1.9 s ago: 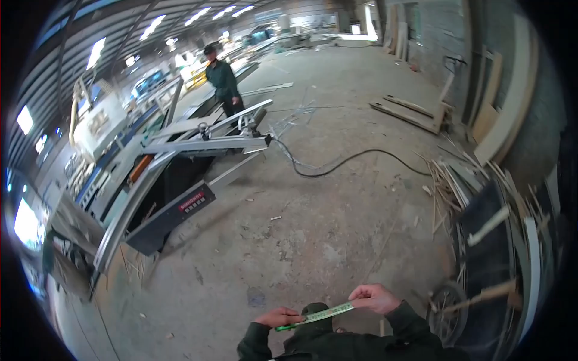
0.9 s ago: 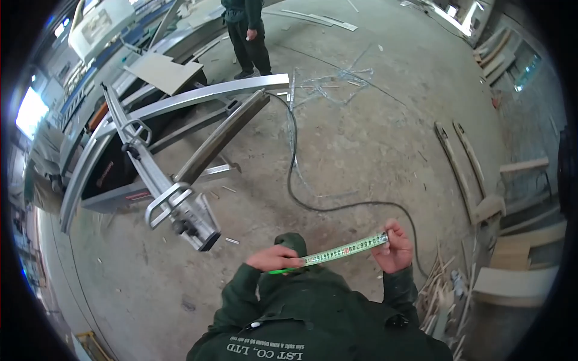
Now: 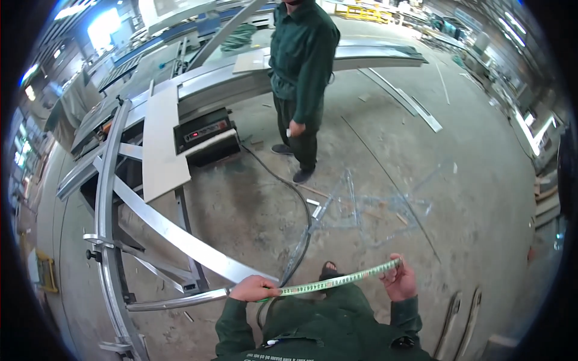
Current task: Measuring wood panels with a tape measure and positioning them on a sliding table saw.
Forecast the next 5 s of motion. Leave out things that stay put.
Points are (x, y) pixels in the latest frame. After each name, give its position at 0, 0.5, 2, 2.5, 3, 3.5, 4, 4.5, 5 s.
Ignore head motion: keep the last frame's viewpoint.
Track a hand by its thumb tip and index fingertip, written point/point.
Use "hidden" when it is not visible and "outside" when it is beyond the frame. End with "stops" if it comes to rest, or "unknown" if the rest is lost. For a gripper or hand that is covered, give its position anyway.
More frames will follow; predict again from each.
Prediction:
green tape measure: (269, 295) (237, 257) (200, 114) (202, 95) (215, 85) (214, 90) stops
small wood panel with white label: (251, 61) (251, 61) (253, 69) (239, 69) (239, 76) (241, 78) stops
left hand: (280, 294)/(275, 294) (241, 244)/(244, 251) (202, 111)/(203, 114) (206, 89)/(204, 97) (218, 83)/(214, 90) (218, 86)/(213, 95) stops
right hand: (403, 256)/(394, 255) (312, 145)/(305, 150) (256, 80)/(267, 72) (238, 85)/(247, 83) (260, 71)/(265, 62) (263, 70)/(261, 64) stops

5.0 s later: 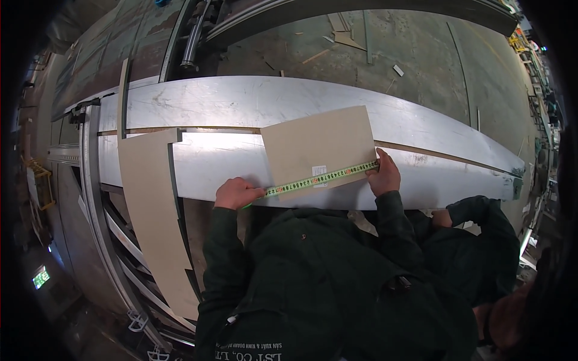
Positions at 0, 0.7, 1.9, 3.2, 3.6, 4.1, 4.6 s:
green tape measure: (254, 198) (243, 212) (222, 202) (225, 181) (226, 172) stops
small wood panel with white label: (320, 150) (305, 151) (328, 122) (324, 135) stops
left hand: (263, 194)/(250, 197) (250, 200)/(248, 205) (224, 183)/(228, 184) (239, 174)/(231, 177) (234, 167)/(225, 170) stops
right hand: (370, 172)/(377, 150) (353, 183)/(376, 152) (323, 179)/(355, 159) (339, 186)/(364, 182) (341, 185)/(359, 173) stops

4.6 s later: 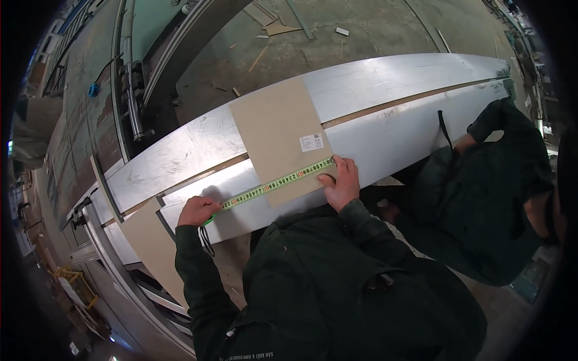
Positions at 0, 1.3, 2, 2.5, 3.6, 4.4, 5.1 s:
green tape measure: (212, 216) (213, 214) (213, 217) (248, 235) (256, 233) (163, 271) (187, 308)
small wood panel with white label: (283, 140) (282, 139) (283, 139) (275, 150) (273, 155) (262, 155) (287, 146)
large notched wood panel: (154, 244) (154, 244) (154, 244) (154, 244) (154, 244) (154, 244) (148, 273)
left hand: (220, 206)/(215, 210) (217, 206)/(213, 210) (218, 205)/(217, 211) (246, 216)/(251, 225) (258, 215)/(261, 219) (176, 251)/(163, 256) (175, 278)/(180, 284)
right hand: (323, 177)/(334, 157) (321, 177)/(334, 158) (321, 177)/(339, 153) (303, 201)/(301, 166) (307, 198)/(306, 156) (249, 171)/(247, 157) (162, 214)/(159, 199)

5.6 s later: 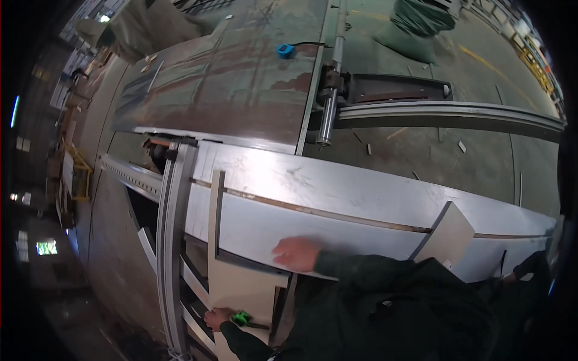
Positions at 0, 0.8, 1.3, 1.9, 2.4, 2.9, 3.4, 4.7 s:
large notched wood panel: (242, 298) (224, 280) stops
right hand: (280, 259)/(280, 254) (325, 145)/(327, 143) (317, 168)/(319, 163) (320, 165)/(322, 160) (326, 155)/(329, 151) (334, 147)/(338, 144) (324, 155)/(327, 151) (312, 198)/(315, 198)

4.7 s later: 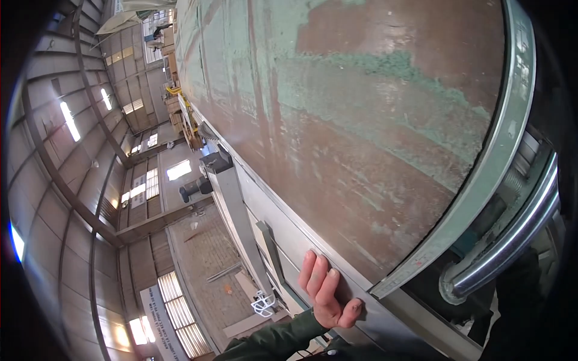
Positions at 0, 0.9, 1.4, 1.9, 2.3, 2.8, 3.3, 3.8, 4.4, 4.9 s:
small wood scrap: hidden hidden hidden (524, 218) outside hidden hidden hidden hidden hidden
left hand: (359, 299)/(334, 269) (377, 289)/(350, 262) (380, 290)/(352, 262) (386, 278)/(362, 250) (371, 287)/(370, 273) (373, 302)/(366, 286) (372, 303)/(367, 287) (370, 300)/(364, 284) (378, 295)/(359, 278) (396, 305)/(370, 282)
right hand: (435, 222)/(442, 216) (458, 178)/(466, 172) (463, 168)/(471, 163) (512, 244)/(523, 226) outside unknown

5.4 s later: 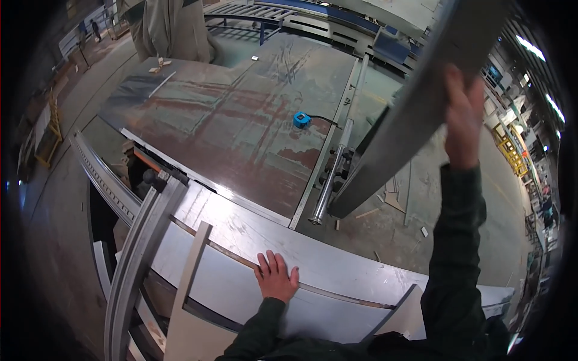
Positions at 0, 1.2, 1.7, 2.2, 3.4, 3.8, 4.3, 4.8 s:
small wood panel with white label: (405, 316) (405, 316) (405, 316) (405, 316) (405, 316) (405, 316) (405, 316) (392, 317)
aluminum rip fence with red knobs: (406, 117) (260, 153) (260, 153) (260, 153) (300, 171) (308, 171) (330, 185) (330, 185)
blue tape measure: (302, 119) (311, 121) (328, 100) (324, 110) (325, 102) stops
left hand: (295, 270)/(277, 255) (297, 274)/(277, 259) (298, 274)/(280, 259) (296, 272)/(279, 259) (306, 252)/(300, 232) (319, 216)/(313, 201) (284, 274)/(280, 265) (347, 327)/(350, 314)
right hand: (452, 70)/(450, 64) (304, 122)/(312, 114) (337, 97)/(327, 101) (333, 105)/(329, 114) (379, 193)/(382, 193) (376, 192)/(381, 190) (358, 318)/(368, 311) (370, 348)/(370, 349)

